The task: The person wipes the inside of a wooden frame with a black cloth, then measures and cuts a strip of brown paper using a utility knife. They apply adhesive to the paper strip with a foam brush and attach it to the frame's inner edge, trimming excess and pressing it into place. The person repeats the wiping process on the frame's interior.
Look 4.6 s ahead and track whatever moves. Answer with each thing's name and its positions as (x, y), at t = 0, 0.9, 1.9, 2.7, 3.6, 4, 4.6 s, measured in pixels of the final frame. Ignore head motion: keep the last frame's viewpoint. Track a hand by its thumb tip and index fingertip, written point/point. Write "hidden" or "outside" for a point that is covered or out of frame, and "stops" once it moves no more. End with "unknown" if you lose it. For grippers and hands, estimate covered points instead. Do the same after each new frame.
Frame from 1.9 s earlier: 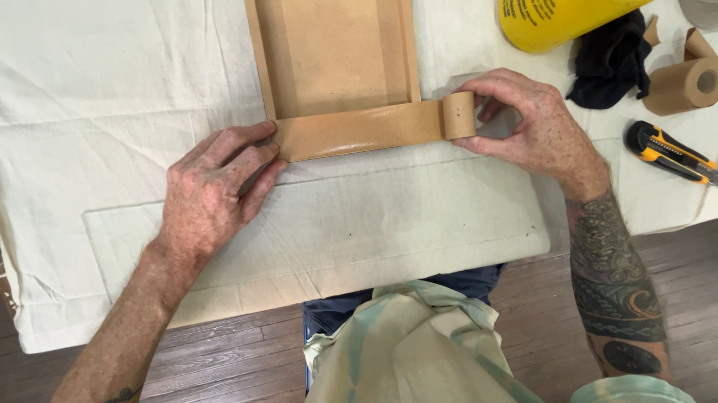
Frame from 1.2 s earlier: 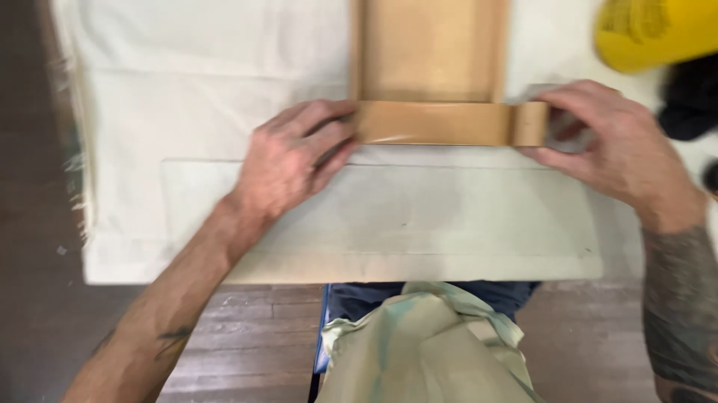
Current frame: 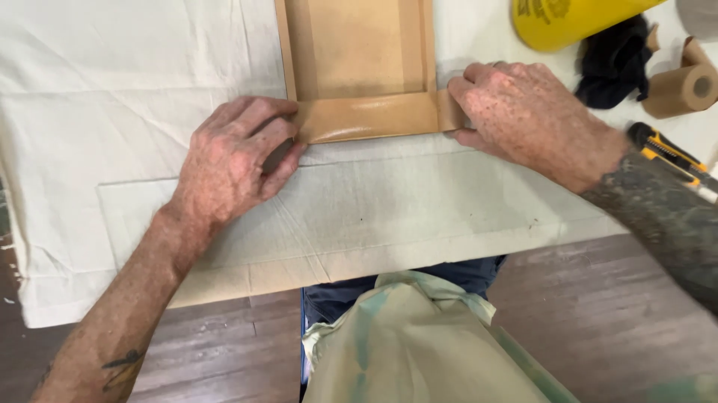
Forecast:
brown paper strip: (370, 116) (450, 120) (521, 133) (506, 137) (513, 144) (508, 128) (518, 139)
small cardboard roll core: (451, 110) (485, 103) (501, 108) (507, 94) (506, 111) (513, 102) (527, 103)
left hand: (300, 142)/(294, 131) (438, 139)/(460, 102) (514, 137)/(499, 155) (503, 114)/(504, 98) (507, 111)/(511, 103) (497, 107)/(503, 101) (502, 116)/(512, 112)
right hand: (459, 139)/(475, 102) (496, 126)/(485, 104) (507, 121)/(511, 101) (520, 108)/(516, 98) (523, 112)/(531, 103) (558, 112)/(564, 98) (538, 121)/(542, 116)

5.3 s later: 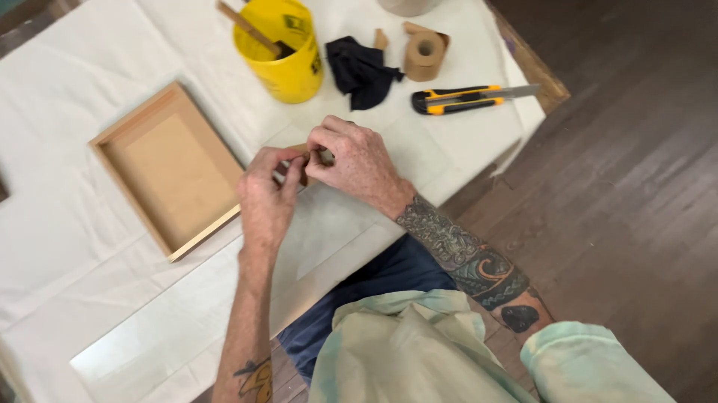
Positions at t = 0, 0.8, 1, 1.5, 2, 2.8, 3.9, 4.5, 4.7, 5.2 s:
brown paper strip: (298, 170) (310, 171) (311, 171) (316, 174) (324, 172) (327, 167) (334, 171) (338, 174) (339, 174) (312, 159)
small cardboard roll core: (295, 151) (302, 151) (298, 154) (303, 156) (308, 154) (313, 150) (317, 152) (322, 153) (321, 153) (275, 114)
black and yellow utility knife: (469, 98) (517, 69) (442, 68) (390, 90) (383, 96) (381, 93) (378, 98) (399, 86) (391, 94) (499, 42)
left hand: (300, 161)/(301, 156) (295, 164)/(295, 153) (295, 163)/(293, 154) (304, 166)/(296, 146) (310, 164)/(303, 147) (314, 161)/(307, 147) (322, 161)/(315, 148) (326, 165)/(318, 148) (325, 165)/(319, 150) (299, 153)/(295, 144)
right hand: (315, 150)/(318, 149) (468, 65)/(481, 53) (418, 85)/(423, 62) (365, 111)/(376, 106) (356, 116)/(364, 113) (356, 107)/(363, 106) (353, 108)/(361, 106) (372, 97)/(382, 94) (363, 108)/(373, 104) (461, 47)/(460, 40)

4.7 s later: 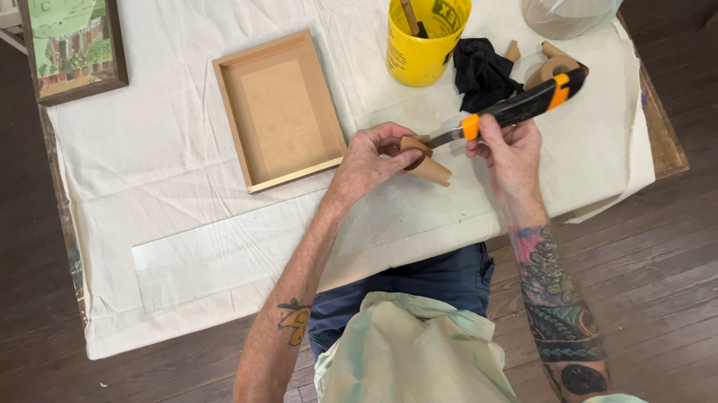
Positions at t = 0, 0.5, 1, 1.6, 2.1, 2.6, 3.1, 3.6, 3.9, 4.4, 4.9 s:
brown paper strip: (429, 169) (411, 146) (403, 136) (644, 187) (653, 199) (705, 173) (699, 199) (677, 201) (680, 202) (674, 202) (652, 207)
small cardboard roll core: (415, 143) (399, 94) stops
black and yellow utility knife: (513, 110) (658, 93) (480, 122) (501, 114) stops
left hand: (419, 155)/(417, 140) (402, 136)/(402, 126) (391, 126)/(392, 89) (650, 160)/(657, 154) (650, 190)/(650, 185) (689, 159)/(707, 146) (701, 188)/outside (678, 180)/(682, 181) (687, 182)/(686, 185) (673, 182)/(681, 178) (670, 188)/(687, 176)
right hand: (482, 114)/(492, 113) (618, 86)/(616, 79) (481, 143)/(474, 110) (611, 192)/(639, 174) (609, 206)/(648, 198) (562, 242)/(562, 231) (671, 203)/(710, 193) (652, 212)/(678, 200) (652, 217)/(681, 205) (670, 224)/(692, 218) (632, 234)/(635, 234)

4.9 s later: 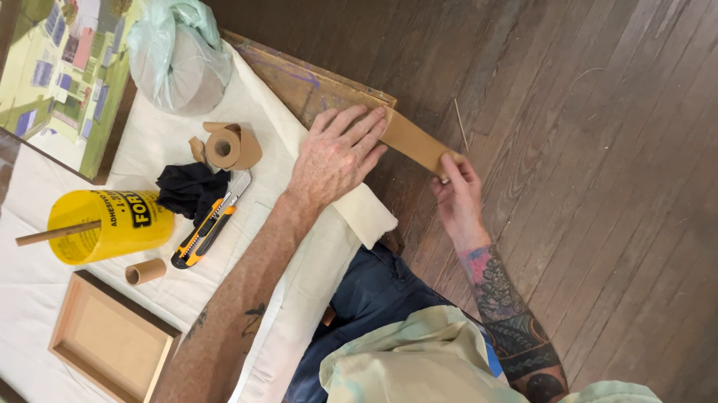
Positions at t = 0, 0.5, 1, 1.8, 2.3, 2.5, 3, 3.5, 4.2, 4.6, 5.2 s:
brown paper strip: (415, 143) (384, 124) (342, 104) (344, 109) (355, 114) (383, 127) (435, 189) (221, 357) (192, 373) stops
foam brush with wooden handle: (63, 232) (63, 232) (63, 232) (63, 232) (63, 232) (63, 232) (63, 232) (63, 232) (63, 232) (45, 216) (62, 200)
yellow plastic container: (111, 225) (111, 225) (111, 225) (111, 225) (111, 225) (111, 225) (111, 225) (111, 225) (111, 225) (101, 213) (100, 216)
left hand: (384, 142)/(384, 123) (351, 126)/(350, 110) (317, 103)/(296, 84) (316, 106)/(300, 82) (333, 116)/(322, 97) (375, 139)/(360, 113) (408, 190)/(404, 191) (196, 392)/(194, 399) (107, 341)/(15, 338) (145, 228)/(40, 228) (152, 228)/(48, 226)
right hand: (444, 157)/(448, 153) (417, 149)/(420, 143) (385, 123)/(393, 116) (394, 126)/(401, 127) (395, 126)/(398, 135) (409, 136)/(409, 146) (456, 181)/(455, 175) (245, 326)/(240, 319) (52, 222)/(57, 215) (38, 229)/(50, 208) (77, 213)/(79, 193)

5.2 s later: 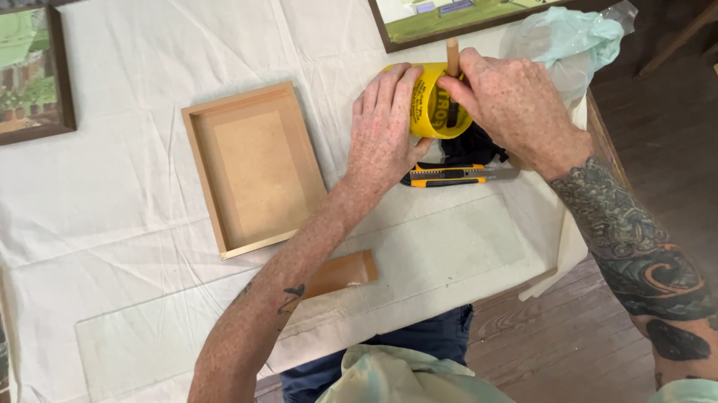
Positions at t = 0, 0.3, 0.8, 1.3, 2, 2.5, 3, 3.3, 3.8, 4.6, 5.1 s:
brown paper strip: (333, 274) (333, 274) (330, 282) (325, 276) (328, 274) (302, 283) (297, 284) (325, 277) (324, 271) (324, 281) (323, 287)
foam brush with wooden handle: (452, 69) (543, 47) (317, 290) (312, 289) (424, 259) (340, 289) (326, 287) (439, 252) (309, 277) (307, 294) (226, 356)
yellow plastic container: (435, 102) (413, 87) (383, 158) stops
left hand: (426, 142)/(416, 70) (429, 133)/(367, 59) (277, 304)/(278, 296) (278, 299)/(276, 295) (275, 300)/(272, 298) (270, 302)/(269, 299) (274, 302)/(273, 299) (273, 303)/(269, 301) (362, 335)/(358, 318) (398, 326)/(371, 303) (409, 317)/(373, 297)
right hand: (442, 87)/(468, 80) (588, 49)/(565, 57) (327, 281)/(322, 276) (318, 281)/(318, 275) (426, 250)/(425, 247) (347, 286)/(344, 280) (339, 281)/(340, 275) (441, 241)/(440, 242) (307, 275)/(318, 269) (300, 299)/(311, 293) (236, 357)/(243, 342)

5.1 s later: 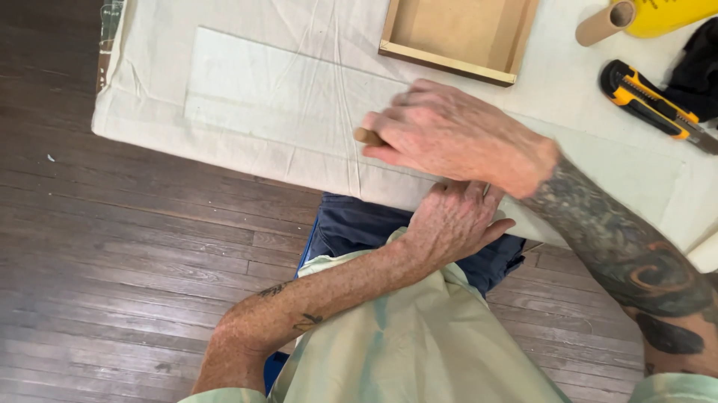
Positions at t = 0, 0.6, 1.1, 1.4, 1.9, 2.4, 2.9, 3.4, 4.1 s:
brown paper strip: (429, 153) (418, 160) (460, 152) (483, 138) (477, 125) (447, 75) (487, 45) (470, 49) (462, 51)
foam brush with wooden handle: (370, 137) (383, 144) (538, 37) outside outside outside outside hidden hidden
left hand: (510, 222)/(492, 184) (509, 223)/(496, 171) (499, 211)/(500, 170) (476, 165)/(516, 159) (489, 170)/(485, 123) (401, 128)/(378, 43) (389, 68)/(383, 60) (411, 23)/(394, 29) (402, 24)/(384, 26)
right hand: (367, 148)/(382, 136) (378, 140)/(389, 129) (569, 36)/(566, 23) unknown

